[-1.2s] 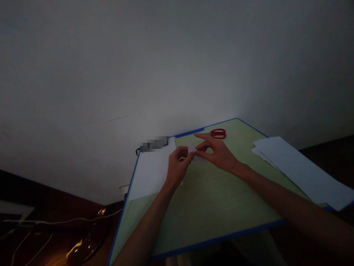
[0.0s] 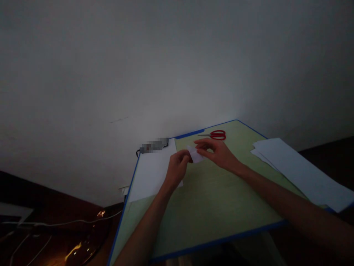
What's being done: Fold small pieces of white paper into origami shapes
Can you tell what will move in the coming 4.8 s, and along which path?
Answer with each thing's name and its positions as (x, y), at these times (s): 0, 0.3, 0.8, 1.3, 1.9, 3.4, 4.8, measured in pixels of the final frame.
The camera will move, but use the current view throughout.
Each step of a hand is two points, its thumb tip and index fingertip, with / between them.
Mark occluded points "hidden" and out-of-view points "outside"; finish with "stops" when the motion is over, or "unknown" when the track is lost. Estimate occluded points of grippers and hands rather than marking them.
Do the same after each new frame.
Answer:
left hand: (190, 156)/(195, 156) (187, 146)/(194, 153) (191, 154)/(186, 149) (190, 152)/(185, 145) (187, 148)/(191, 149) (190, 150)/(187, 145) (194, 151)/(193, 149)

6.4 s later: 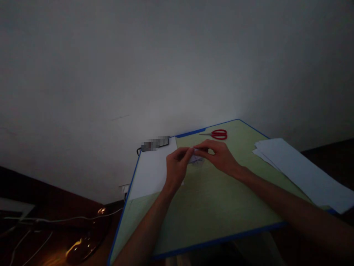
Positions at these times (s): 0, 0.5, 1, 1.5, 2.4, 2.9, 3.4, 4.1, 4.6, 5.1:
left hand: (194, 150)/(194, 151) (193, 149)/(193, 149) (192, 148)/(192, 149) (192, 148)/(192, 149) (194, 150)/(193, 150) (193, 149)/(192, 149) (199, 153)/(197, 152) (197, 155)/(195, 154) (197, 155)/(196, 158) (195, 159)/(198, 157)
right hand: (195, 153)/(193, 150) (195, 154)/(193, 148) (196, 157)/(191, 148) (196, 156)/(192, 149) (194, 153)/(195, 153) (196, 150)/(195, 152) (197, 148)/(197, 150) (198, 152)/(195, 152) (197, 153)/(198, 156) (198, 150)/(200, 154)

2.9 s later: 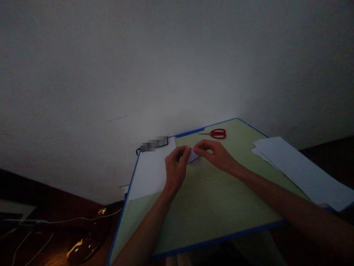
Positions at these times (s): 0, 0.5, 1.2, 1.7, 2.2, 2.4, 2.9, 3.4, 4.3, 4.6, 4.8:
small folded white paper: (194, 156) (194, 154) (192, 157) (192, 159) (193, 160) (195, 159) (194, 158) (199, 162) (197, 162) stops
left hand: (191, 150)/(191, 149) (197, 153)/(195, 152) (195, 155)/(194, 154) (196, 155)/(194, 158) (194, 159)/(196, 157) (193, 157)/(197, 155) (197, 153)/(195, 154) (201, 158)/(199, 157) (201, 158)/(199, 160) (198, 154)/(197, 156) (196, 153)/(196, 155)

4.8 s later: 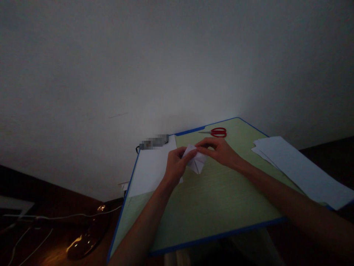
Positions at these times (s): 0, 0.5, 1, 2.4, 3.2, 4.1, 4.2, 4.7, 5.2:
small folded white paper: (196, 158) (194, 157) (195, 157) (196, 156) (194, 149) (190, 146) stops
left hand: (197, 151)/(197, 153) (194, 148)/(191, 151) (193, 148)/(190, 150) (193, 148)/(191, 150) (193, 146)/(191, 142) (193, 150)/(184, 142) (194, 151)/(185, 141) (197, 151)/(185, 139) (195, 149)/(182, 139)
right hand: (197, 150)/(195, 149) (196, 151)/(193, 149) (193, 157)/(190, 148) (195, 157)/(190, 148) (196, 150)/(196, 142) (197, 147)/(195, 140) (198, 146)/(196, 136) (198, 145)/(197, 137) (197, 147)/(192, 148)

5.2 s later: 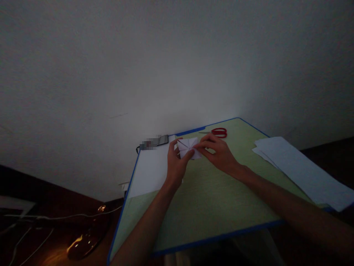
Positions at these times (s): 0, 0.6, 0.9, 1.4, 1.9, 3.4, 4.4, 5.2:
small folded white paper: (189, 148) (187, 145) (186, 145) (184, 146) (192, 146) (195, 153) stops
left hand: (195, 149)/(182, 139) (192, 148)/(178, 139) (193, 148)/(179, 138) (189, 147)/(176, 140) (186, 144)/(176, 135) (194, 148)/(191, 150) (196, 149)/(193, 151) (197, 149)/(195, 147)
right hand: (198, 148)/(193, 148) (196, 148)/(194, 140) (196, 147)/(196, 144) (194, 149)/(194, 139) (198, 144)/(200, 143) stops

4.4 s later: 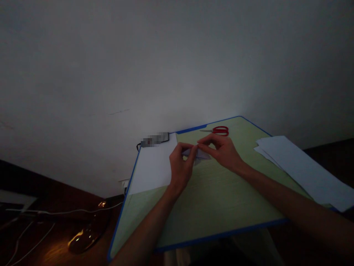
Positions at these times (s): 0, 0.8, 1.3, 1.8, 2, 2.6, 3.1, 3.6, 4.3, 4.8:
left hand: (197, 146)/(194, 149) (199, 147)/(196, 144) (198, 147)/(195, 145) (202, 151)/(199, 150) (203, 151)/(198, 151) (199, 147)/(199, 147) (202, 154)/(203, 152) (204, 155)/(204, 151) (203, 154)/(199, 150) (200, 149)/(198, 152)

